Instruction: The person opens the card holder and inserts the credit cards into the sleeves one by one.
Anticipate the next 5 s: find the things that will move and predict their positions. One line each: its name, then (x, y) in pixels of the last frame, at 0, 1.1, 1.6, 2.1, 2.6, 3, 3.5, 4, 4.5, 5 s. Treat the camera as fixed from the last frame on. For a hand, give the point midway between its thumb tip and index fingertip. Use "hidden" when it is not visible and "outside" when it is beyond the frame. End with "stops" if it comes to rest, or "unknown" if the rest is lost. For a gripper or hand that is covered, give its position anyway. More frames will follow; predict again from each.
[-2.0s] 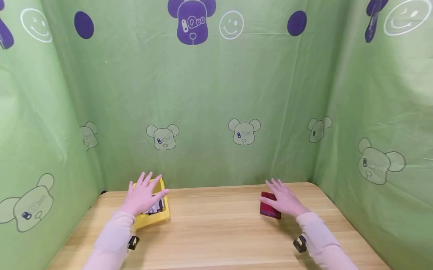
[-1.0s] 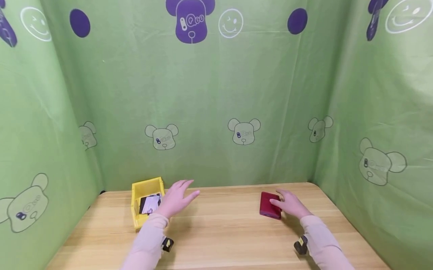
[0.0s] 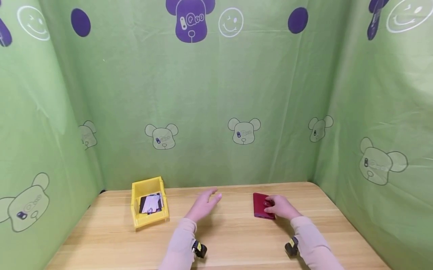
red card holder: (264, 206) (243, 210) (236, 213) (230, 217) (222, 223) stops
left hand: (230, 190) (241, 213) (239, 219) (233, 224) (225, 230) stops
right hand: (275, 204) (255, 208) (247, 210) (242, 215) (234, 220) (230, 221) (230, 218) (231, 220) (233, 218) (247, 217)

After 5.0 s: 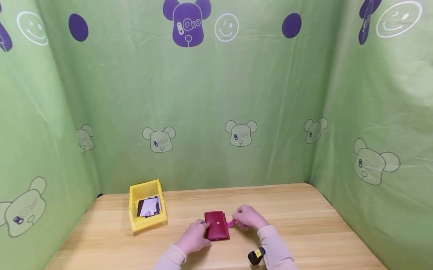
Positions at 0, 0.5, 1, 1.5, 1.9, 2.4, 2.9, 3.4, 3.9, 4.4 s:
red card holder: (217, 226) (217, 226) (217, 226) (217, 226) (216, 225) (218, 226) (218, 226) (215, 226) (208, 227) (205, 227)
left hand: (221, 231) (221, 231) (220, 231) (221, 231) (222, 225) (231, 221) (233, 219) (219, 215) (204, 219) (199, 226)
right hand: (245, 219) (245, 216) (235, 219) (237, 223) stops

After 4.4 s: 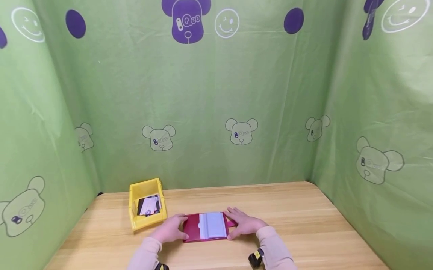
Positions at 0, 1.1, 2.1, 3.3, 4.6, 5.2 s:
white credit card: (148, 205) (148, 205) (148, 205) (153, 203) (152, 195) (157, 188)
left hand: (199, 225) (179, 196) (161, 183) (159, 191) (158, 193) (161, 187)

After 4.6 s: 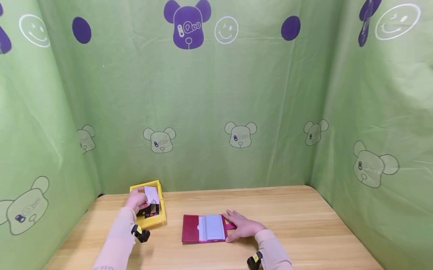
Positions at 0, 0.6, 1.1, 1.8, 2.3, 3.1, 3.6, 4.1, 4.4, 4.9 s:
white credit card: (152, 196) (157, 189) (178, 202) (198, 226) (198, 226) (197, 227) (198, 226) (200, 227) (202, 227) (206, 227)
left hand: (157, 194) (160, 188) (182, 201) (203, 218) (204, 219) (203, 218) (204, 219) (207, 219) (207, 219) (210, 220)

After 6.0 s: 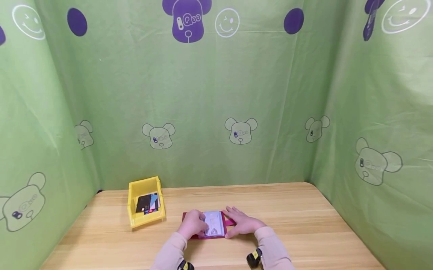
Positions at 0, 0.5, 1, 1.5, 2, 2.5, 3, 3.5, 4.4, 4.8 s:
white credit card: (212, 224) (213, 222) (215, 219) (202, 221) (195, 224) stops
black credit card: (143, 203) (143, 203) (143, 203) (143, 203) (143, 203) (143, 203) (143, 203) (143, 203) (148, 204) (153, 202)
left hand: (218, 221) (224, 219) (226, 219) (213, 216) (201, 221) (197, 222) (183, 205) (165, 184) (161, 188) (164, 189)

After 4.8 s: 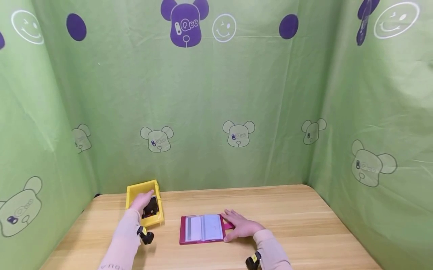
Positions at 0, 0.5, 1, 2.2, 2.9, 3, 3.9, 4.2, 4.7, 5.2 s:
black credit card: (151, 205) (152, 204) (151, 204) (151, 200) (149, 192) (151, 190) (179, 198) (190, 204) (202, 215) (204, 217)
left hand: (162, 192) (162, 192) (161, 193) (157, 196) (154, 188) (155, 188) (183, 195) (193, 201) (205, 210) (207, 213)

